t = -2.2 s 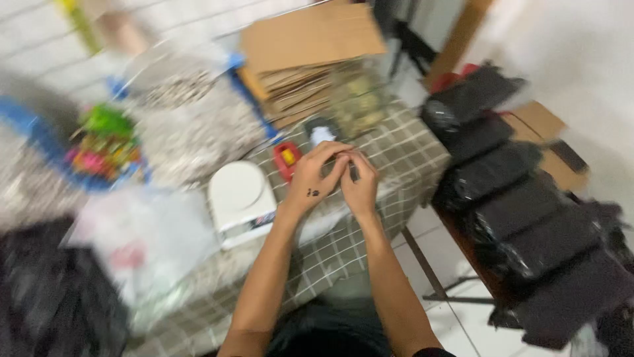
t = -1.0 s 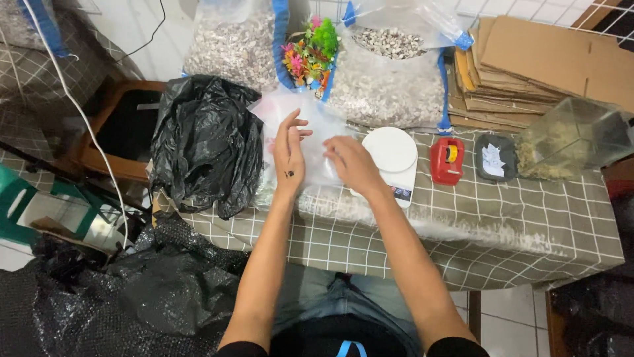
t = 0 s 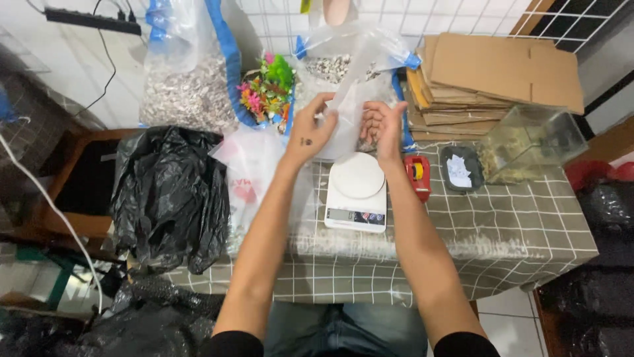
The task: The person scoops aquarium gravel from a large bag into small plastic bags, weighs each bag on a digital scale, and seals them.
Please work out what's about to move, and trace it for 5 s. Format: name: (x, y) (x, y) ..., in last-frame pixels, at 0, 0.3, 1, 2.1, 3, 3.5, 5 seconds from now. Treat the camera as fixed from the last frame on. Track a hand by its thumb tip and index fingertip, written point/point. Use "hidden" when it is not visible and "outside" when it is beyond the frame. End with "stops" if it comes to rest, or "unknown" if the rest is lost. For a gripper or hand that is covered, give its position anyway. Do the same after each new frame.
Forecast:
small clear plastic bag: (347, 104) (361, 116) (345, 126) (352, 117) (328, 108) (319, 103) (320, 93)
left hand: (335, 112)/(338, 95) (349, 121)/(348, 105) (336, 126)/(331, 85) (334, 112)/(337, 99) (359, 129)/(357, 119) (342, 120)/(344, 121) (325, 112)/(325, 111)
right hand: (405, 103)/(362, 107) (372, 110)/(371, 103) (384, 104)/(361, 115) (363, 108)/(384, 87) (358, 114)/(358, 121) (350, 121)/(354, 120) (339, 116)/(340, 120)

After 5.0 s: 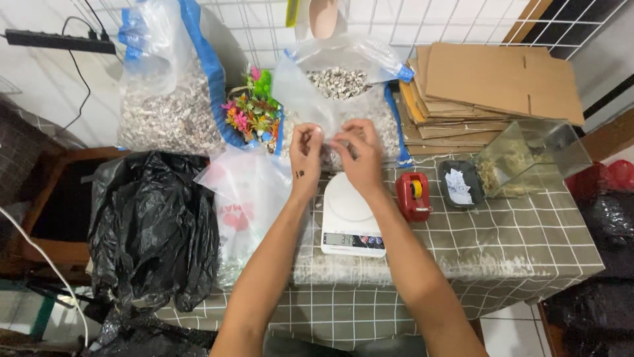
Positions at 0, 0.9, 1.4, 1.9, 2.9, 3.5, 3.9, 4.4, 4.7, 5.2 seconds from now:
small clear plastic bag: (312, 111) (331, 127) (339, 128) (333, 135) (331, 140) (330, 138) (325, 138) (334, 142) (326, 137) (334, 148)
left hand: (318, 131)/(318, 129) (336, 144)/(331, 132) (331, 136)/(330, 126) (323, 138)/(326, 125) (327, 150)/(320, 134) (319, 138)/(318, 127) (314, 141)/(313, 126) (327, 150)/(321, 134) (309, 143)/(308, 138) (327, 146)/(337, 147)
right hand: (333, 135)/(334, 139) (341, 134)/(345, 133) (351, 130)/(356, 128) (340, 136)/(342, 131) (333, 143)/(339, 133) (345, 141)/(347, 133) (328, 144)/(334, 137) (345, 141)/(349, 133) (328, 148)/(338, 134) (353, 139)/(342, 147)

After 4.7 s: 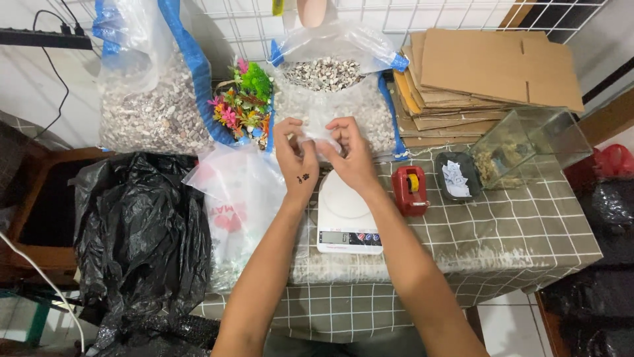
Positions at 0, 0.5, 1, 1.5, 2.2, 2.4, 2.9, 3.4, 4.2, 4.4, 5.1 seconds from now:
small clear plastic bag: (318, 132) (327, 143) (333, 133) (335, 138) (333, 127) (330, 127) (330, 113) (297, 94) (299, 80) stops
pale pink plastic scoop: (312, 12) (312, 12) (312, 12) (312, 12) (312, 12) (312, 12) (312, 12) (312, 12) outside outside (348, 75)
left hand: (300, 139)/(299, 133) (319, 141)/(330, 142) (324, 139)/(338, 134) (323, 141)/(340, 139) (324, 141)/(333, 134) (328, 138)/(329, 133) (326, 156)/(327, 131) (281, 91)/(287, 95) (290, 79)/(298, 75) (294, 71)/(293, 71) (298, 69)/(300, 70)
right hand: (321, 143)/(331, 128) (346, 133)/(335, 141) (343, 130)/(337, 127) (347, 134)/(342, 135) (335, 140)/(338, 140) (331, 145)/(340, 139) (335, 127)/(342, 124) (300, 108)/(307, 110) outside outside (360, 53)/(373, 49)

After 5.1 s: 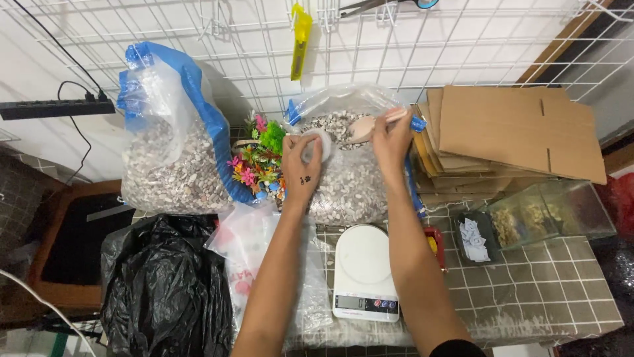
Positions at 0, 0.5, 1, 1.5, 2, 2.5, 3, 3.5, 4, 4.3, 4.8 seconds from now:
pale pink plastic scoop: (363, 128) (361, 126) (354, 119) (365, 132) (349, 133) (349, 133) (335, 133) (366, 122) (356, 128) (353, 125) (348, 130)
left hand: (316, 138)/(318, 138) (333, 144)/(315, 125) (334, 149)/(314, 126) (334, 146)/(312, 140) (334, 142)/(315, 135) (327, 146)/(315, 136) (328, 148)/(314, 131) (330, 148)/(317, 137) (329, 145)/(316, 139) (326, 139)/(321, 130) (317, 145)/(319, 123)
right hand: (377, 118)/(390, 114) (382, 120)/(391, 116) (380, 111)/(389, 107) (377, 113)/(387, 114) (360, 133)/(367, 132) (359, 140)/(365, 144) (349, 133)/(353, 134) (376, 126)/(378, 126) (369, 137)/(367, 141) (363, 131)/(364, 140) (367, 130)/(369, 135)

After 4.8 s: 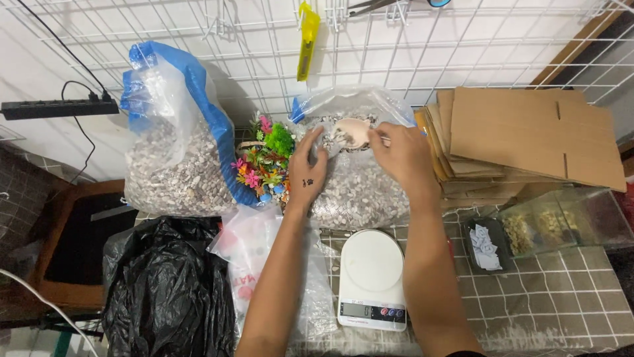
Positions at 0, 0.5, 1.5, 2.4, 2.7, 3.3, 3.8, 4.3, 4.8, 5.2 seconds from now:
small clear plastic bag: (322, 142) (321, 141) (321, 136) (318, 136) (316, 135) (310, 130) (316, 133) (312, 138) (315, 140) (319, 137)
pale pink plastic scoop: (353, 133) (332, 124) (350, 134) (328, 117) (362, 133) (340, 139) (349, 130) (341, 127) (330, 123) (368, 137)
left hand: (321, 148)/(323, 126) (319, 147)/(316, 121) (335, 145)/(317, 122) (329, 147)/(314, 141) (327, 144)/(312, 143) (313, 136)/(306, 144) (309, 135)/(311, 119) (315, 141)/(313, 118) stops
right hand: (373, 133)/(375, 139) (342, 133)/(345, 127) (360, 138)/(364, 148) (340, 128)/(347, 127) (372, 132)/(385, 139) (345, 134)/(352, 145) (358, 132)/(362, 141) (356, 132)/(361, 135) (339, 134)/(342, 131) (376, 137)/(386, 140)

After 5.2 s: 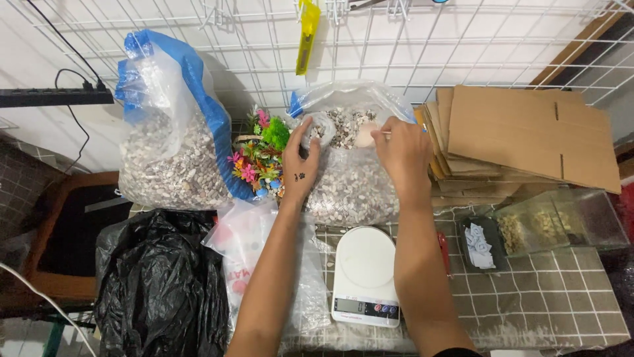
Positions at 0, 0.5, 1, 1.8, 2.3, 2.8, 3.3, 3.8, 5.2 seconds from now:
small clear plastic bag: (317, 132) (317, 132) (318, 131) (318, 131) (317, 134) (321, 133) (305, 137) (306, 137) (315, 135)
pale pink plastic scoop: (367, 134) (358, 127) (353, 125) (353, 119) (332, 120) (364, 119) (348, 124) (342, 125) (355, 133)
left hand: (313, 136)/(310, 114) (315, 136)/(311, 114) (314, 136)/(311, 114) (316, 138)/(310, 112) (319, 140)/(310, 112) (331, 143)/(322, 137) (285, 132)/(285, 136) (287, 132)/(291, 129) (314, 149)/(314, 115)
right hand: (374, 134)/(385, 137) (370, 130)/(376, 131) (361, 132)/(368, 134) (364, 129)/(374, 127) (351, 133)/(350, 125) (375, 125)/(381, 120) (365, 121)/(368, 139) (354, 136)/(356, 141) (370, 148)/(371, 143)

